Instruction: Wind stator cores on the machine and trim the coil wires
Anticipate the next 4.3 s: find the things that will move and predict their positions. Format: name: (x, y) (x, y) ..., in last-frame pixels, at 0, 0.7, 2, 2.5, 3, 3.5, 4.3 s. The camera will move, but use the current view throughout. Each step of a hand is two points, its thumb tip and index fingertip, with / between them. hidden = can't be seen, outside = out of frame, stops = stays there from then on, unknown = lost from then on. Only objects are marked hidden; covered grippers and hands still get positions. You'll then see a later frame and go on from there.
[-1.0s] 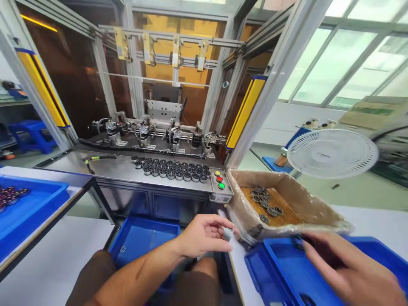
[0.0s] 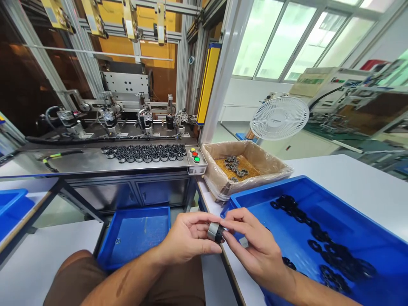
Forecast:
silver stator core: (214, 231) (210, 232) (199, 222) (198, 218) (213, 233) (210, 232) (209, 232)
black plastic insulator cap: (220, 235) (216, 235) (195, 225) (193, 218) (207, 232) stops
black plastic insulator cap: hidden hidden hidden (256, 194) (219, 236) (216, 234) (215, 235)
left hand: (222, 255)/(220, 221) (219, 259)/(217, 223) (210, 231)/(209, 213) (204, 229)/(206, 208) (221, 256)/(218, 223) (219, 256)/(215, 222) (218, 256)/(216, 222)
right hand: (228, 227)/(220, 225) (223, 237)/(216, 227) (256, 218)/(258, 217) (253, 195)/(253, 195) (227, 231)/(219, 228) (223, 236)/(216, 226) (224, 239)/(217, 228)

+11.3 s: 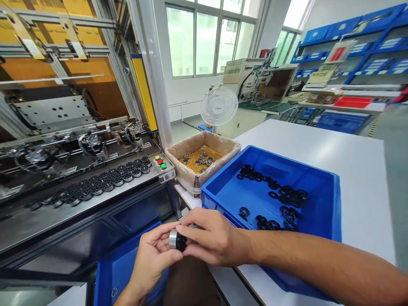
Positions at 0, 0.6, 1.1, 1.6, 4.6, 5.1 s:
silver stator core: (173, 239) (179, 228) (165, 231) (162, 232) hidden hidden
black plastic insulator cap: (181, 242) (183, 233) (161, 235) (159, 233) hidden hidden
left hand: (183, 251)/(178, 220) (182, 235)/(187, 215) (175, 232)/(174, 216) (170, 247)/(173, 218) (214, 152)/(216, 151) (209, 136)/(215, 132)
right hand: (184, 246)/(178, 230) (184, 230)/(181, 200) unknown

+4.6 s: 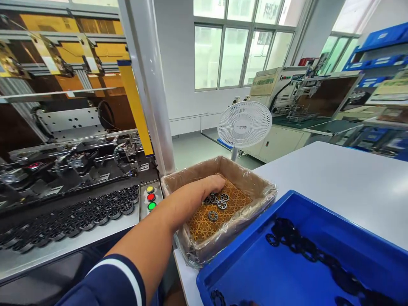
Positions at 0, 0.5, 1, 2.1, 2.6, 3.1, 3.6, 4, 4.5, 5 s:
silver stator core: hidden (222, 169) outside hidden outside outside outside outside hidden hidden
black plastic insulator cap: hidden hidden (198, 286) hidden outside outside outside outside hidden outside
left hand: (228, 190)/(232, 188) (220, 175)/(230, 171) unknown

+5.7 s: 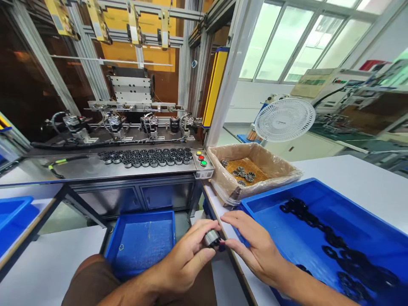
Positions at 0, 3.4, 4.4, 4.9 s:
green and black wire cutters: (59, 163) hidden (22, 75) (55, 103)
left hand: (211, 250)/(218, 224) (64, 205)/(63, 209) (80, 159)/(87, 158) (81, 161)/(88, 163)

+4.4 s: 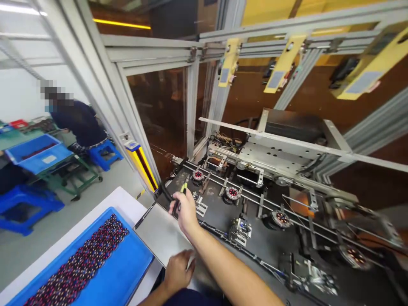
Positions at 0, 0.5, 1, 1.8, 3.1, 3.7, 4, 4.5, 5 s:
green and black wire cutters: (183, 190) (188, 181) (189, 180) (214, 199) (227, 216) (286, 238) (284, 239) (323, 283) (378, 294)
right hand: (176, 188)/(177, 187) (183, 176)/(182, 176) (183, 176)/(182, 177) (206, 203)/(209, 193) (226, 219)/(223, 207) (285, 239)/(281, 237) (285, 238)/(281, 237) outside/(308, 267) (388, 301)/(373, 289)

